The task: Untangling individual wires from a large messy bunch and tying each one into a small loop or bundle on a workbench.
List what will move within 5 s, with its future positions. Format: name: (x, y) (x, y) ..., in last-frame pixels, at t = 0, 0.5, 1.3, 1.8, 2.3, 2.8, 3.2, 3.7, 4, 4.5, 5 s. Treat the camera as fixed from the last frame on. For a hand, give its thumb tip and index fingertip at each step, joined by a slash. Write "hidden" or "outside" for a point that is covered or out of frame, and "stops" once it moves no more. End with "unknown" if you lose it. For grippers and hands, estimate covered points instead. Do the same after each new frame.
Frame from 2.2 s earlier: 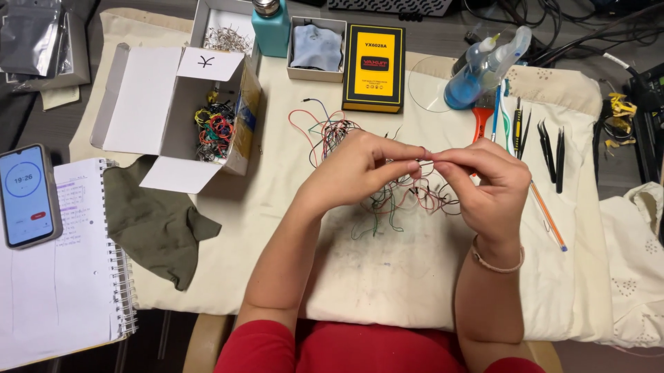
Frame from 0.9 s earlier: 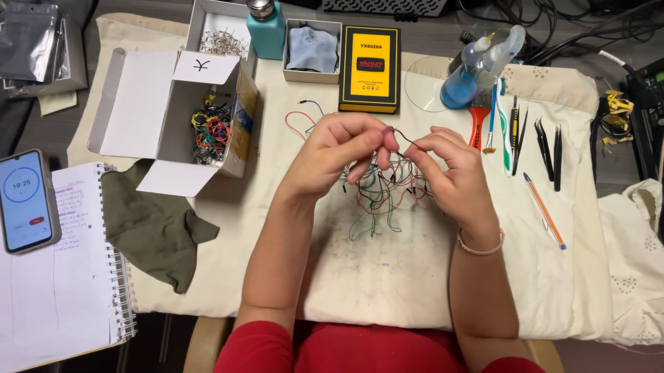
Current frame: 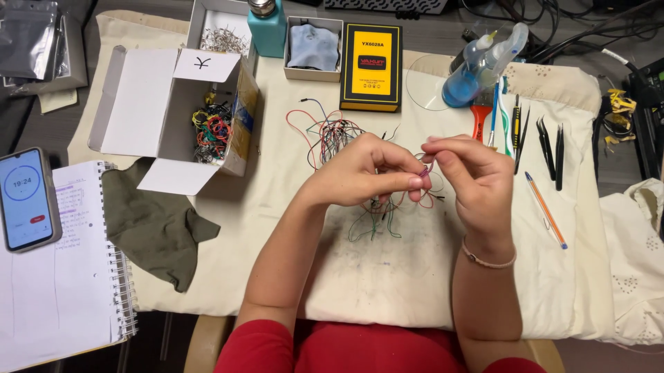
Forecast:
dark magenta jumper wire: (424, 167) (420, 150) (423, 150) (418, 153) (419, 142) (425, 139) (413, 131) (412, 124) (331, 86) hidden hidden
left hand: (421, 187)/(431, 184) (419, 165)/(426, 154) (418, 151)/(423, 141) (408, 151)/(423, 144) (410, 144)/(416, 140) (413, 138)/(420, 137) (403, 123)/(409, 119) (402, 126)/(403, 118) (327, 92)/(330, 85) (194, 111)/(205, 110) (282, 88)/(235, 54)
right hand: (438, 151)/(428, 149) (421, 155)/(420, 152) (433, 149)/(431, 149) (430, 145)/(426, 133) (421, 159)/(428, 133) (414, 159)/(435, 131) (424, 147)/(428, 144) (452, 143)/(440, 113) (462, 135)/(444, 116) (405, 163)/(401, 146) (386, 166)/(384, 157)

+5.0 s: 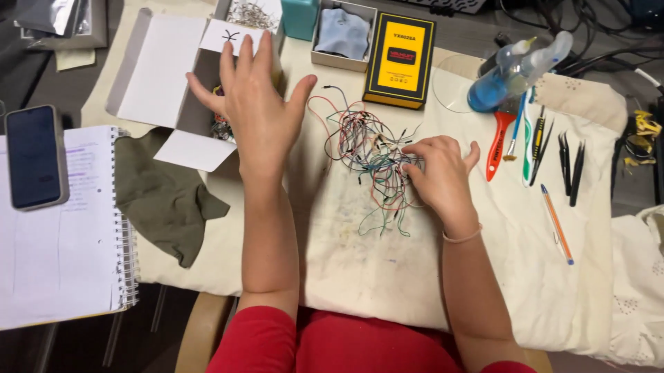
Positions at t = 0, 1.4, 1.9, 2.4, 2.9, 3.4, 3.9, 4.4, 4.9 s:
blue and dark red jumper wire pair: hidden (507, 152) (558, 182) (533, 139) (520, 122) (521, 126) (503, 125) (484, 134) (420, 112)
left hand: (313, 75)/(268, 35) (434, 157)/(440, 134) (400, 135)/(397, 140) (370, 86)/(374, 88) (331, 57)/(341, 59) (403, 153)/(404, 71) (374, 91)/(381, 110) (371, 116)/(340, 137) (284, 59)/(313, 78)
right hand: (404, 166)/(403, 156) (563, 150)/(556, 152) outside (652, 159)/outside (620, 151)/(639, 143) (511, 155)/(527, 150) (528, 156)/(530, 130) (578, 144)/(579, 144) (499, 149)/(493, 147)

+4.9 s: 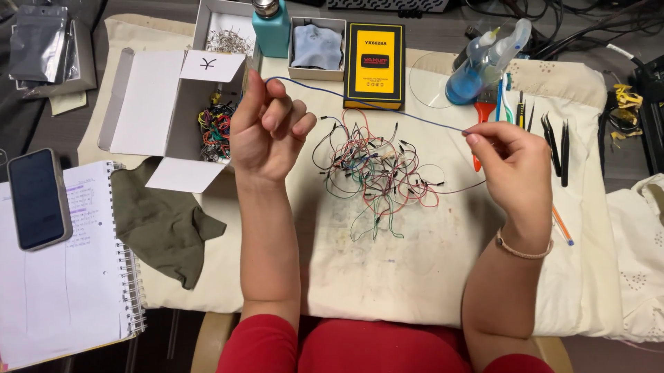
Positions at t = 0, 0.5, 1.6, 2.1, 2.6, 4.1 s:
blue and dark red jumper wire pair: (389, 110) (420, 165) (391, 126) (449, 166) (412, 124) (405, 121)
left hand: (252, 74)/(281, 88) (378, 101)/(388, 81) (392, 106)/(406, 91) (427, 181)/(432, 196) (418, 132)/(424, 124) (407, 132)/(421, 121)
right hand: (473, 137)/(468, 135) (472, 240)/(467, 226) (413, 189)/(403, 190) (499, 123)/(495, 124) (416, 163)/(405, 159) (389, 162)/(380, 171)

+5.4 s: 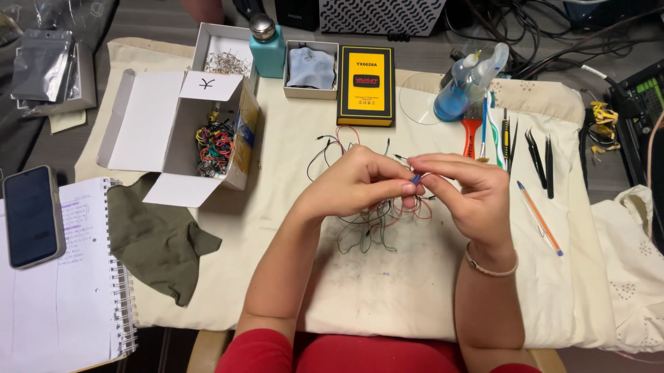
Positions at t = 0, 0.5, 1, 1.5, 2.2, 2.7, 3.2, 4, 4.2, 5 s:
blue and dark red jumper wire pair: (416, 179) (408, 182) (413, 159) (412, 172) (406, 158) (415, 151) (414, 152) (413, 153) (411, 153) (415, 148)
left hand: (414, 188)/(421, 195) (408, 199)/(413, 190) (393, 127)/(421, 164) (414, 157)/(417, 155) (400, 153)/(403, 144) (408, 154)/(413, 146) (413, 159)/(411, 150) (399, 151)/(409, 143) (402, 157)/(411, 147) (404, 159)/(415, 148)
right hand: (421, 174)/(417, 167) (414, 186)/(410, 174) (425, 155)/(424, 150) (422, 164)/(422, 160) (443, 149)/(454, 152) (413, 158)/(413, 136) (416, 155)/(413, 141) (414, 154)/(436, 149) (416, 157)/(433, 136) (414, 150)/(420, 149)

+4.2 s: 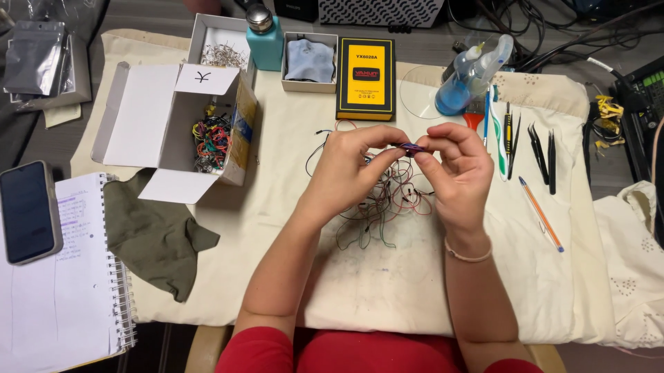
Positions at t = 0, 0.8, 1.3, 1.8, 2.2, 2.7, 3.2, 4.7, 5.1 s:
blue and dark red jumper wire pair: (411, 148) (415, 143) (398, 136) (418, 140) (417, 140) (402, 141) (414, 137) (411, 142) (246, 96)
left hand: (401, 152)/(411, 143) (403, 155)/(415, 143) (384, 138)/(394, 130) (409, 150)/(418, 114) (408, 153)/(415, 127) (393, 138)/(401, 129) (405, 140)/(407, 129) (402, 145)/(402, 144) (251, 104)/(244, 104)
right hand: (415, 152)/(433, 131) (413, 146)/(420, 145) (419, 145)/(424, 146) (418, 139)/(426, 141) (428, 139)/(427, 146) (420, 151)/(420, 151) (427, 144)/(422, 130) (416, 151)/(414, 139) (408, 152)/(404, 138)

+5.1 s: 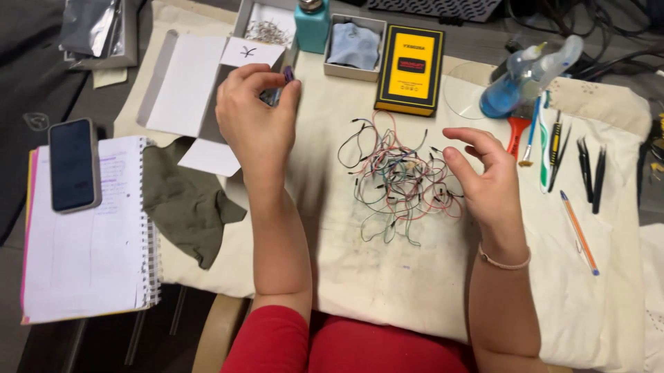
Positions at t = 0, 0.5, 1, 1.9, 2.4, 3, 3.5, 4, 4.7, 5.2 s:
short red jumper wire: hidden hidden (489, 136) (443, 120) (472, 165) (452, 128) (460, 134) (442, 126) (442, 143) (444, 134)
left hand: (293, 83)/(286, 83) (308, 80)/(274, 53) (411, 133)/(409, 146) (432, 125)/(441, 133) (465, 158)/(462, 163) (457, 144)/(468, 125) (446, 150)/(455, 149) (439, 128)/(450, 115) (442, 141)/(449, 148) (442, 135)/(454, 133)
right hand: (448, 149)/(445, 133) (423, 152)/(422, 153) (544, 131)/(534, 129) (455, 137)/(446, 126) (487, 166)/(477, 162) (442, 156)/(433, 164) (475, 155)/(490, 119) (443, 164)/(433, 158) (465, 152)/(447, 130) (447, 163)/(438, 160)

